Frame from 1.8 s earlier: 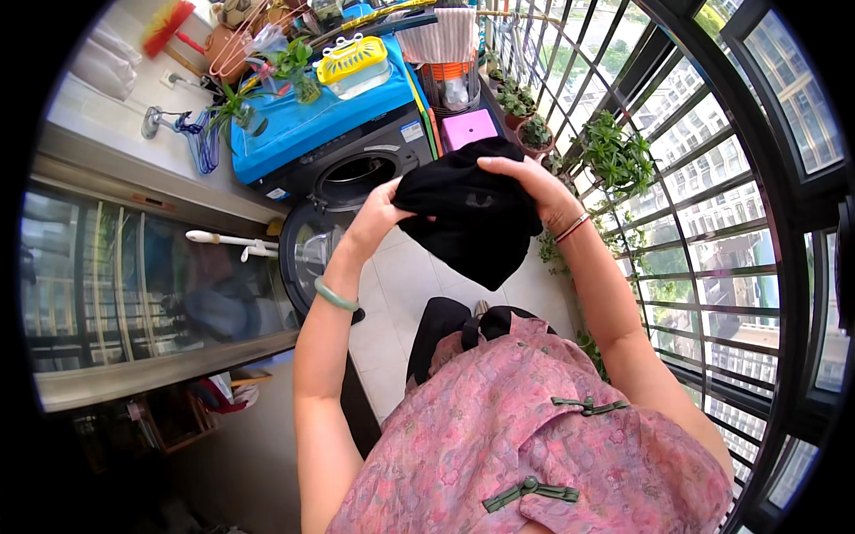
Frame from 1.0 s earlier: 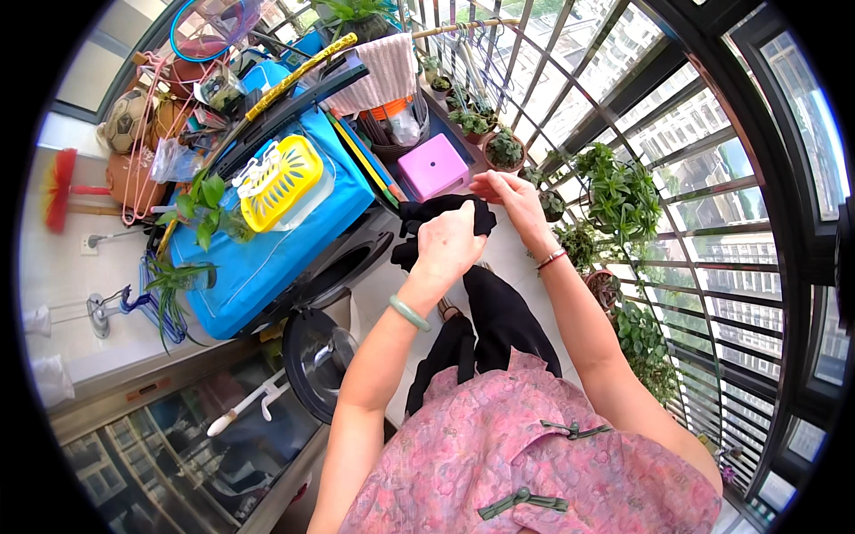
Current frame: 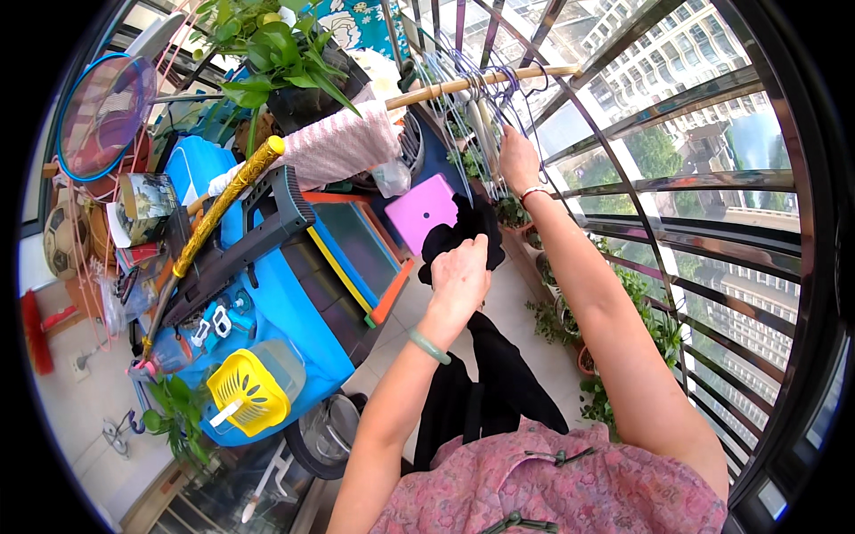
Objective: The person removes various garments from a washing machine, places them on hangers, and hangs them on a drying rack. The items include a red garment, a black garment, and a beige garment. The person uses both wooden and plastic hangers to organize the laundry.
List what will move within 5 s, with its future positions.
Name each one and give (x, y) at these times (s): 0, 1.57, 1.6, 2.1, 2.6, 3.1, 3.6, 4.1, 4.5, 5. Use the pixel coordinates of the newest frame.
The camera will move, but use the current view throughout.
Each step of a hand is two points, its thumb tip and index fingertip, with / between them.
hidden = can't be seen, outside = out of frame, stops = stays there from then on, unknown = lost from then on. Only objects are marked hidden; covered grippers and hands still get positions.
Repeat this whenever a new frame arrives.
black garment: (468, 230) (463, 271) (463, 271) (454, 278) (452, 283) (447, 431) (445, 518) outside outside outside
purple hanger: (512, 113) (479, 153) (479, 153) (499, 111) (509, 178) (505, 360) outside outside outside outside
left hand: (484, 272)/(476, 253) (470, 312)/(467, 295) (470, 312)/(467, 295) (464, 321)/(460, 305) (458, 334)/(468, 304) (429, 446)/(453, 445) (422, 527)/outside outside outside outside
right hand: (503, 137)/(504, 135) (478, 155)/(478, 141) (480, 155)/(480, 141) (500, 144)/(500, 132) (509, 247)/(513, 225) (507, 371)/(485, 363) (441, 504)/(434, 492) outside outside outside

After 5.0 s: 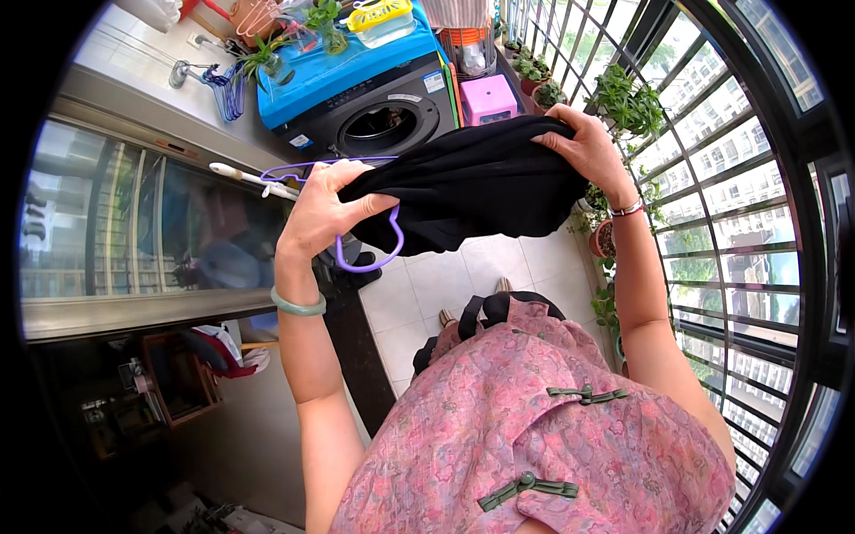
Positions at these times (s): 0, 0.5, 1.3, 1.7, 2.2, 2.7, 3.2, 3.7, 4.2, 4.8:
black garment: (468, 184) (403, 253) (355, 214) (364, 219) (363, 239) (367, 231) (337, 238) (339, 254) (345, 239) (323, 269)
purple hanger: (363, 200) (307, 254) (257, 191) (263, 201) (329, 193) (393, 155) (396, 105) (419, 122) (378, 136) (329, 170)
left hand: (396, 202)/(381, 184) (313, 221)/(293, 245) (249, 180)/(266, 168) (263, 189)/(272, 182) (316, 174)/(324, 197) (292, 204)/(275, 193) (215, 236)/(243, 217) (213, 243)/(223, 233) (263, 226)/(254, 209) (249, 211)/(244, 201)
right hand: (534, 136)/(542, 125) (433, 193)/(430, 175) (481, 140)/(459, 149) (478, 140)/(459, 120) (374, 196)/(362, 169) (430, 151)/(405, 144) (409, 132)/(392, 100) (434, 145)/(418, 118) (393, 163)/(381, 137) (344, 197)/(339, 170)

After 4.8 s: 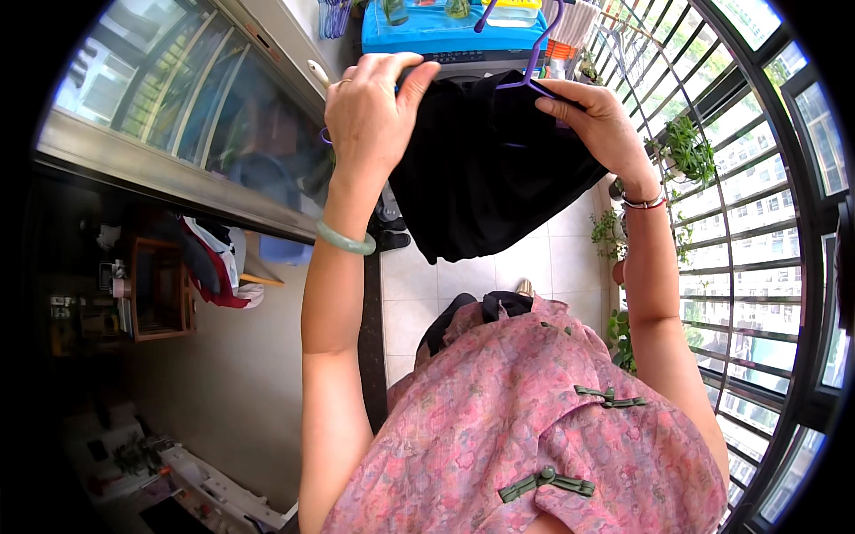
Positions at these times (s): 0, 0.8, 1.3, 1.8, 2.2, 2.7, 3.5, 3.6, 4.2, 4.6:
black garment: (481, 163) (457, 154) (412, 172) (409, 181) (440, 179) (431, 170) (426, 198) (423, 200) (400, 189) (414, 190)
purple hanger: (526, 81) (429, 77) (384, 87) (392, 91) (425, 69) (373, 71) (339, 108) (327, 115) (305, 115) (325, 110)
left hand: (445, 72)/(429, 67) (400, 106)/(391, 97) (355, 110)/(353, 107) (338, 98)/(340, 101) (370, 117)/(350, 108) (335, 121)/(321, 122) (306, 161)/(291, 158) (300, 169)/(287, 164) (289, 173)/(278, 170) (300, 171)/(292, 164)
right hand: (536, 107)/(529, 87) (569, 96)/(572, 85) (489, 101)/(490, 71) (445, 104)/(456, 90) (492, 72)/(491, 66) (552, 77)/(552, 67) (553, 59)/(557, 70) (552, 67)/(557, 65) (530, 63)/(536, 49) (501, 68)/(504, 57)

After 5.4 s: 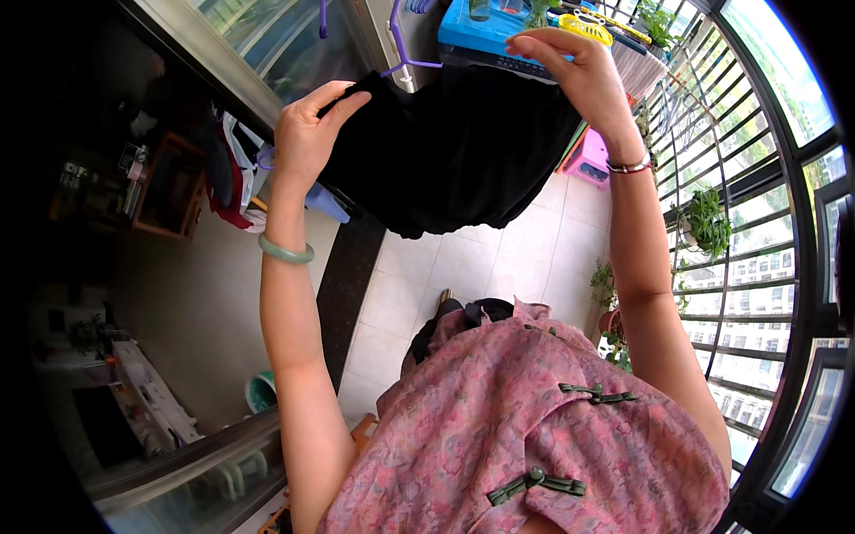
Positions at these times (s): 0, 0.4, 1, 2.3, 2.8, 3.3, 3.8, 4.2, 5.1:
black garment: (448, 150) (426, 149) (347, 169) (203, 216) (190, 171) (182, 150) (163, 147) (155, 148) (177, 126)
purple hanger: (405, 63) (382, 59) (296, 78) (145, 186) (150, 135) (148, 128) (140, 120) (130, 131) (170, 93)
left hand: (362, 94)/(355, 85) (340, 92)/(337, 88) (203, 167)/(213, 159) (142, 201)/(144, 196) (124, 198)/(127, 196) (147, 144)/(144, 140) (146, 125)/(145, 122) (124, 153)/(128, 144) (162, 134)/(171, 130)
right hand: (522, 47)/(517, 46) (485, 81)/(487, 67) (385, 74)/(394, 62) (146, 186)/(152, 177) (147, 138)/(152, 133) (150, 127)/(154, 122) (154, 119)/(158, 113) (143, 130)/(148, 125) (184, 97)/(191, 97)

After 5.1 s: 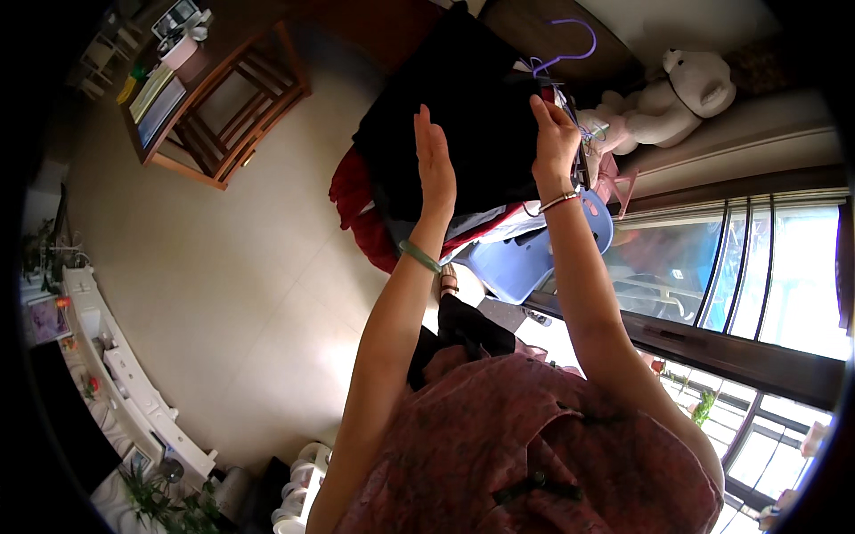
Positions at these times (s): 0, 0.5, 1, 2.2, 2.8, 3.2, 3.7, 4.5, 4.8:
black garment: (461, 127) (487, 130) (498, 133) (498, 133) (498, 133) (498, 133) hidden hidden hidden
purple hanger: (541, 67) (596, 119) (601, 125) hidden hidden hidden hidden hidden hidden
left hand: (435, 127)/(424, 107) (566, 129)/(553, 113) (577, 139)/(567, 124) (642, 378)/(650, 384) (631, 454)/(647, 441) (666, 440)/(669, 440) (683, 404)/(684, 406) (672, 339)/(672, 334) (662, 317)/(662, 312)
right hand: (535, 97)/(534, 103) (587, 141)/(587, 147) (613, 158)/(598, 156) (621, 428)/(624, 395) (627, 473)/(633, 456) (644, 467)/(651, 452) (678, 436)/(680, 424) (681, 347)/(677, 340) (673, 318)/(669, 312)

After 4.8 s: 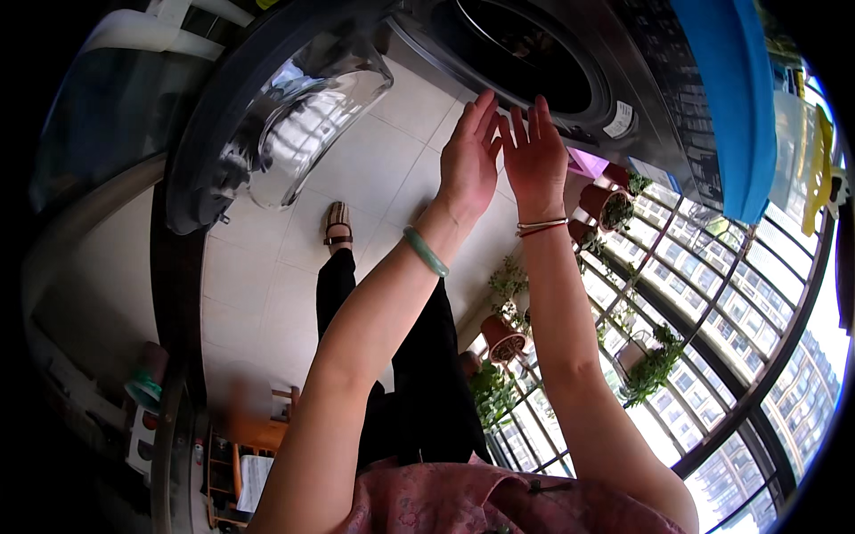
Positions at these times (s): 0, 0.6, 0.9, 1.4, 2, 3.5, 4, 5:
beige and black garment: hidden hidden (524, 101) (458, 222) (495, 358) (636, 481) (679, 506) (655, 446)
left hand: (470, 106)/(491, 94) (488, 76)/(497, 67) (465, 68)/(487, 70) (456, 193)/(477, 193) (400, 352)/(377, 301) outside/(660, 530) unknown
right hand: (549, 119)/(541, 100) (545, 41)/(543, 28) (564, 110)/(544, 95) (511, 196)/(492, 192) (633, 343)/(617, 318) (718, 444)/(717, 439) (735, 440)/(748, 438) (709, 414)/(725, 408)

